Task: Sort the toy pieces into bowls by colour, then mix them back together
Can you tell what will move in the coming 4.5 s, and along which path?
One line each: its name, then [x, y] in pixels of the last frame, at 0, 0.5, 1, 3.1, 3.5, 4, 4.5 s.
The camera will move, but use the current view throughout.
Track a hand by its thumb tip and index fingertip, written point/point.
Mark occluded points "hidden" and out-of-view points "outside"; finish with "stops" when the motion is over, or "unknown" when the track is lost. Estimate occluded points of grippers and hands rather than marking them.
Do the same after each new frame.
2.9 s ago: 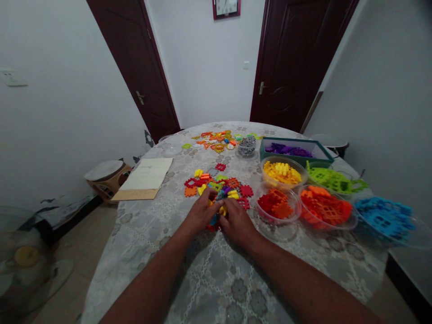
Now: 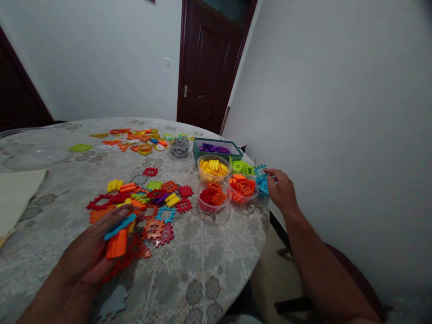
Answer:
blue lattice toy tile: [261, 174] [266, 183] [266, 183] hidden hidden hidden hidden
flat blue toy tile: [120, 226] [118, 228] [115, 229] [269, 183] [266, 187] hidden hidden
orange ridged toy block: [117, 245] [115, 246] [113, 248] [115, 244] [126, 243] [125, 242] [155, 216]
right hand: [269, 177]/[263, 172] [284, 186]/[280, 180] [286, 188]/[280, 186] [284, 189]/[276, 182] [280, 191]/[275, 181] [135, 260]/[110, 254] [151, 225]/[150, 224]

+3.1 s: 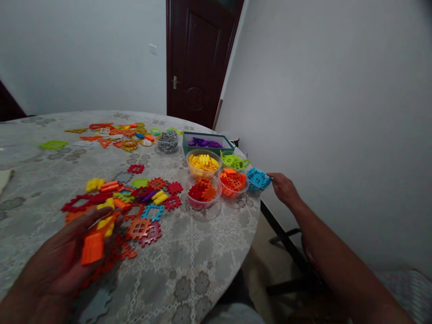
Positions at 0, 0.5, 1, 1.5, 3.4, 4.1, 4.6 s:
orange ridged toy block: [92, 249] [99, 251] [97, 250] [134, 219] [247, 178] [217, 161] [235, 186]
yellow ridged toy block: [106, 225] [103, 229] [102, 233] [113, 228] hidden [98, 229] [103, 229]
left hand: [102, 218]/[111, 207] [102, 215]/[107, 214] [102, 217]/[107, 218] [111, 227]/[109, 211] unknown
right hand: [273, 182]/[266, 176] [269, 184]/[263, 175] [111, 266]/[80, 263] [130, 227]/[131, 226] [248, 181]/[249, 173] [224, 162]/[218, 157] [221, 159]/[213, 156]

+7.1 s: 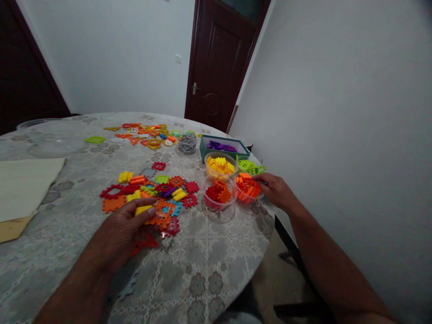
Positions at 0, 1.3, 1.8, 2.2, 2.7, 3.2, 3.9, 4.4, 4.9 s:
yellow ridged toy block: [143, 211] [143, 206] [146, 199] [152, 200] [162, 206] [174, 219] [221, 165] hidden hidden
orange square frame piece: hidden [264, 172] [261, 181] [262, 188] stops
left hand: [162, 208]/[157, 200] [153, 206]/[150, 194] [158, 203]/[152, 197] [159, 208]/[153, 197] [161, 208]/[159, 201] [173, 226]/[169, 221] [121, 270]/[127, 219] [126, 279]/[134, 237] [122, 292]/[129, 252]
right hand: [260, 183]/[252, 181] [269, 177]/[267, 169] [270, 187]/[265, 179] [272, 191]/[266, 188] [249, 195]/[243, 190] [177, 228]/[172, 220] [225, 161]/[224, 155] [166, 236]/[162, 218] [158, 236]/[157, 217]

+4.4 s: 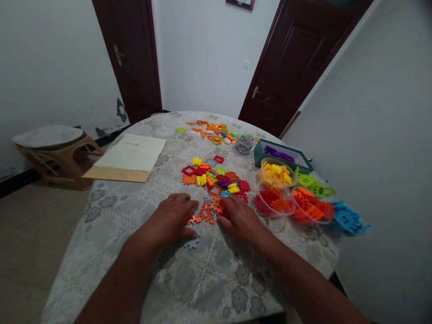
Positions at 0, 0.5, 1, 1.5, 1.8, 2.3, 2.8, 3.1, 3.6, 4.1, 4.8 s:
grey square toy tile: [192, 240] [192, 240] [192, 240] [192, 240] [191, 237] [197, 246] [207, 220] [213, 212] [210, 204] [194, 196] hidden
bunch of orange toy tiles: [201, 215] [201, 215] [201, 217] [197, 207] [203, 209] [204, 212] [206, 216] [208, 220] [211, 226] [199, 203] [206, 219]
left hand: [191, 234]/[198, 207] [190, 241]/[196, 216] [187, 230]/[194, 224] [186, 204]/[190, 202] [193, 205]/[202, 201] [204, 219]/[207, 210] [206, 207]/[203, 209] [206, 197]/[201, 206] [216, 204]/[217, 198] [196, 192]/[195, 184] [217, 200]/[216, 196]
right hand: [220, 217]/[219, 200] [214, 214]/[215, 198] [217, 212]/[217, 199] [198, 247]/[195, 225] [197, 249]/[194, 243] [201, 263]/[201, 245] [212, 227]/[210, 230] [222, 206]/[222, 217] [218, 203]/[217, 217] [219, 210]/[220, 197] [216, 215]/[214, 197]

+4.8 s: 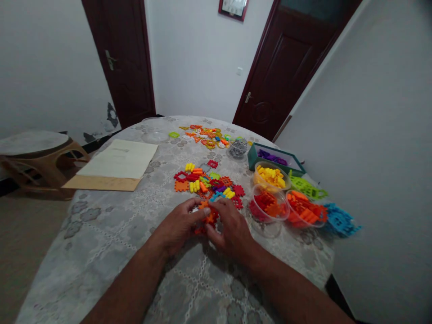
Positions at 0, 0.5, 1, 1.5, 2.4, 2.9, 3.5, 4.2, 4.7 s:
blue square frame piece: [217, 196] [224, 196] [225, 195] [223, 194] [347, 200] [343, 212] hidden hidden hidden
red square toy tile: hidden [209, 216] [197, 203] [193, 198] hidden hidden [208, 200] [214, 205] [272, 192]
orange lattice toy tile: [207, 213] [202, 210] [186, 200] [186, 196] hidden hidden [202, 201] [205, 208] [203, 202]
bunch of orange toy tiles: [200, 229] [199, 224] [187, 213] [185, 210] hidden hidden [200, 214] [205, 221] [204, 216]
left hand: [212, 208]/[210, 204] [210, 208]/[207, 202] [193, 198]/[192, 189] [189, 194]/[190, 185] unknown
right hand: [210, 224]/[209, 205] [222, 213]/[218, 198] [227, 209]/[221, 200] [227, 209]/[219, 201] [345, 210]/[339, 201] [350, 223]/[343, 216] [340, 223]/[332, 215] [219, 204]/[218, 197] [282, 191]/[278, 182]

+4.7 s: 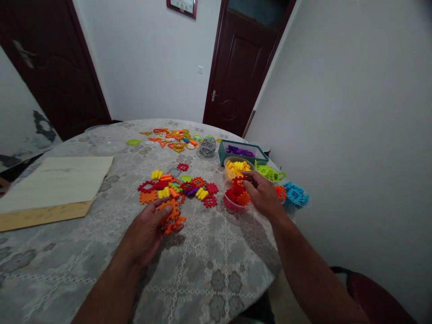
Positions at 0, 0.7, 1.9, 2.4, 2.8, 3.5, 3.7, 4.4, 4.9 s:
grey square toy tile: hidden hidden [179, 228] [178, 212] [176, 206] [176, 206] [177, 205] [188, 215] [206, 185]
orange lattice toy tile: [169, 211] [167, 209] [173, 213] [191, 201] [264, 173] [265, 181] [264, 184] [260, 188] hidden
bunch of orange toy tiles: [174, 225] [175, 222] [174, 243] [177, 229] [174, 225] [174, 225] [175, 225] [175, 237] [173, 227]
left hand: [174, 208]/[172, 199] [171, 212]/[170, 201] [184, 217]/[185, 205] [181, 214]/[178, 200] [178, 211]/[173, 201] [180, 207]/[173, 202] [180, 207]/[174, 202] [187, 217]/[184, 209] [178, 220]/[180, 206]
right hand: [245, 182]/[241, 175] [246, 180]/[241, 177] [187, 219]/[183, 202] [199, 209]/[195, 199] [266, 181]/[267, 169] [272, 177]/[269, 173] [272, 177]/[267, 176] [198, 218]/[191, 206] [214, 184]/[208, 178]

